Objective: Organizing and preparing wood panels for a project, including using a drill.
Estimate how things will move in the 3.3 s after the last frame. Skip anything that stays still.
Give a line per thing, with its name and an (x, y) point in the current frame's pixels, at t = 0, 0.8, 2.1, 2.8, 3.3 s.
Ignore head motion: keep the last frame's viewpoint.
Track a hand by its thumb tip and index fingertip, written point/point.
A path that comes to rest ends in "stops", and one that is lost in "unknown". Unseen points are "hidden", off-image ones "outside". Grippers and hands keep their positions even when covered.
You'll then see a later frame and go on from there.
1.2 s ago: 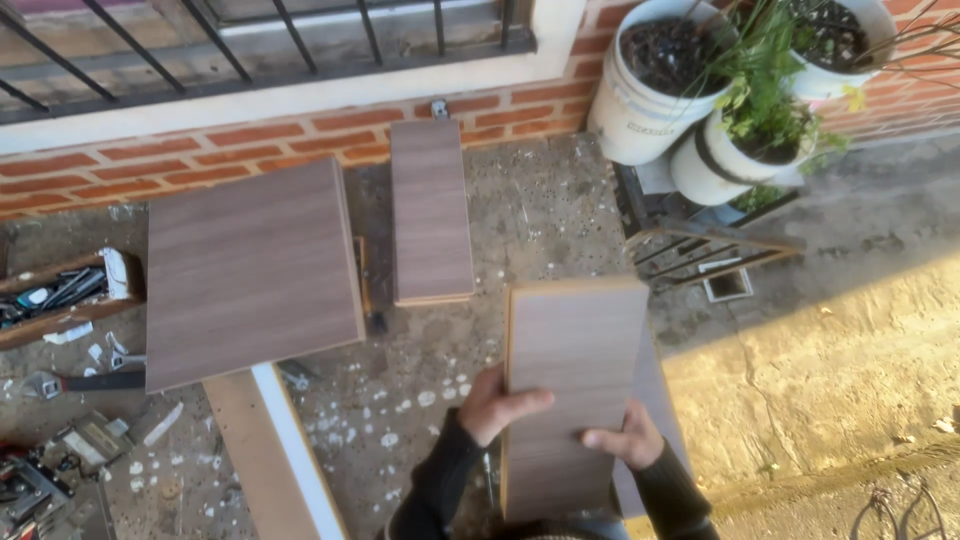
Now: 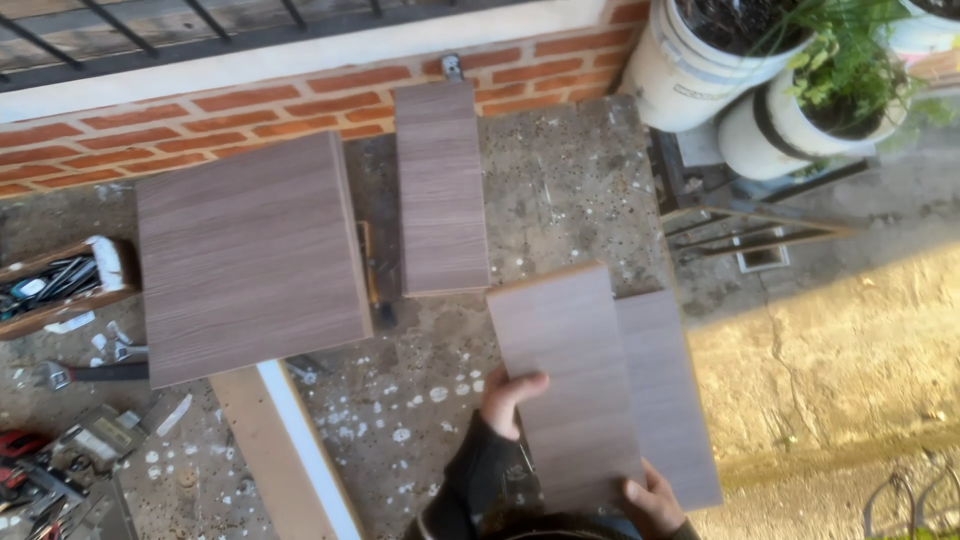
stack of narrow gray-brown wood panels: (567, 387) (594, 171) (566, 302) stops
left hand: (539, 379)/(542, 366) (560, 329)/(558, 317) (511, 478)/(503, 474) (508, 463)/(501, 463) (497, 485)/(499, 482)
right hand: (622, 478)/(612, 446) (619, 271)/(612, 271) (532, 457)/(542, 445) (533, 460)/(537, 447) (511, 494)/(512, 480)

